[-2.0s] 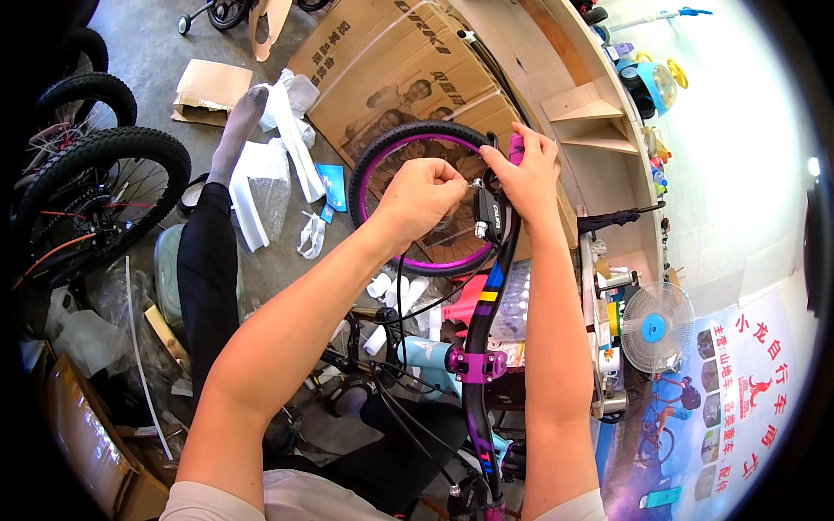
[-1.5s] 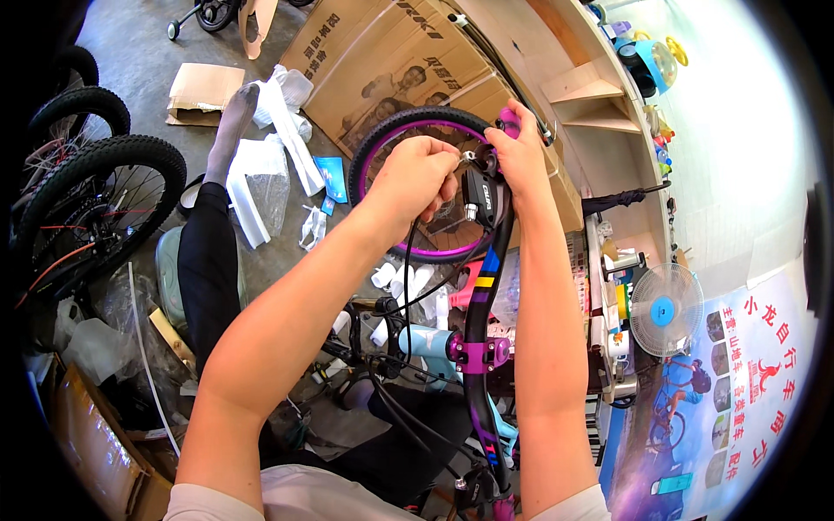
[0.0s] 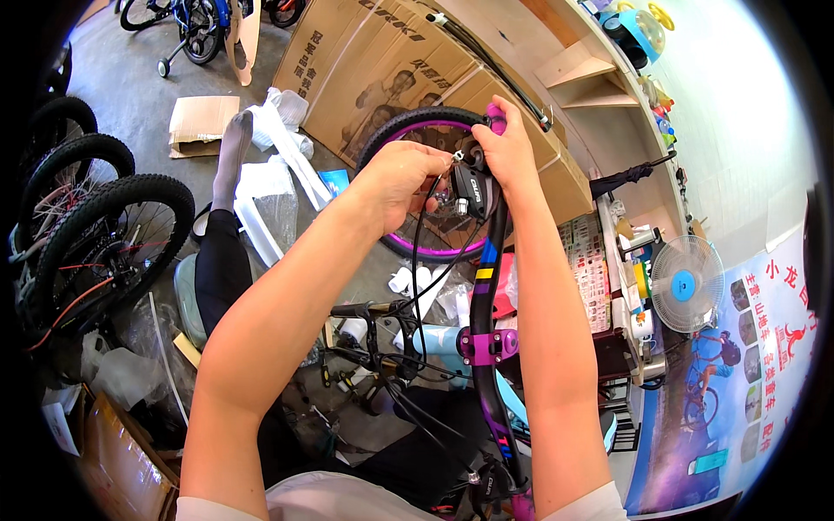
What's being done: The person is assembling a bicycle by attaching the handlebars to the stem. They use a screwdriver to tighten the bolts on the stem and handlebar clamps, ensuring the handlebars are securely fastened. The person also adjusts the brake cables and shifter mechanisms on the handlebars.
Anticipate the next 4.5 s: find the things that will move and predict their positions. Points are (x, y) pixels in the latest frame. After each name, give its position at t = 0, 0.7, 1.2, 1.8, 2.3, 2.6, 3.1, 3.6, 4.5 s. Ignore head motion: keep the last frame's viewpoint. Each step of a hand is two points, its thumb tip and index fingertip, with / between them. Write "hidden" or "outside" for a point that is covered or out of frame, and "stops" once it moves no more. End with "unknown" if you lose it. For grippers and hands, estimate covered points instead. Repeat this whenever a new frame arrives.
black brake cable: (416, 247) (411, 238) (411, 240) (414, 239) (419, 273) (423, 288) (419, 327) (422, 349) (454, 230)
left hand: (452, 162)/(456, 164) (451, 163)/(449, 166) (457, 151)/(448, 163) (452, 156)/(448, 163) (451, 188)/(446, 201) (457, 190)/(452, 204) (456, 211)/(452, 226) (455, 228)/(449, 244) (455, 233)/(443, 248)
right hand: (479, 127)/(497, 100) (475, 128)/(495, 101) (474, 129)/(495, 102) (476, 129)/(497, 102) (472, 130)/(498, 104) (468, 127)/(501, 103) (454, 121)/(501, 99) (471, 118)/(494, 95) (468, 114)/(490, 91)

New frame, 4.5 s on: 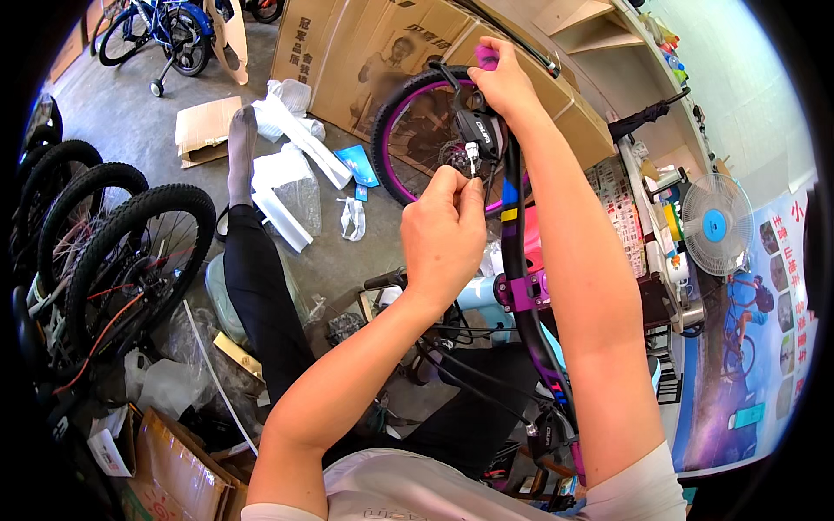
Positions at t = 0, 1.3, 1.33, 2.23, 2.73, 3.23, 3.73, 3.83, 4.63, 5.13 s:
black and purple bicycle handlebar: (519, 287) (542, 277) (542, 278) (511, 282) (493, 282) (489, 287) stops
black brake cable: (472, 182) (484, 170) (484, 170) (481, 244) (489, 232) (476, 233) stops
left hand: (473, 184)/(463, 202) (481, 179)/(479, 198) (481, 179)/(478, 199) (488, 289)/(470, 282) (488, 266)/(474, 273) (468, 149)/(476, 163) (468, 150)/(475, 162) (469, 151)/(475, 162) (475, 145)/(477, 168) (466, 146)/(470, 168)
right hand: (467, 67)/(485, 41) (436, 64)/(477, 43) (436, 65)/(476, 45) (456, 61)/(505, 56) (447, 61)/(493, 55) (440, 76)/(490, 61) (461, 68)/(490, 58) (456, 60)/(489, 60) (451, 64)/(483, 65) (451, 62)/(479, 67)

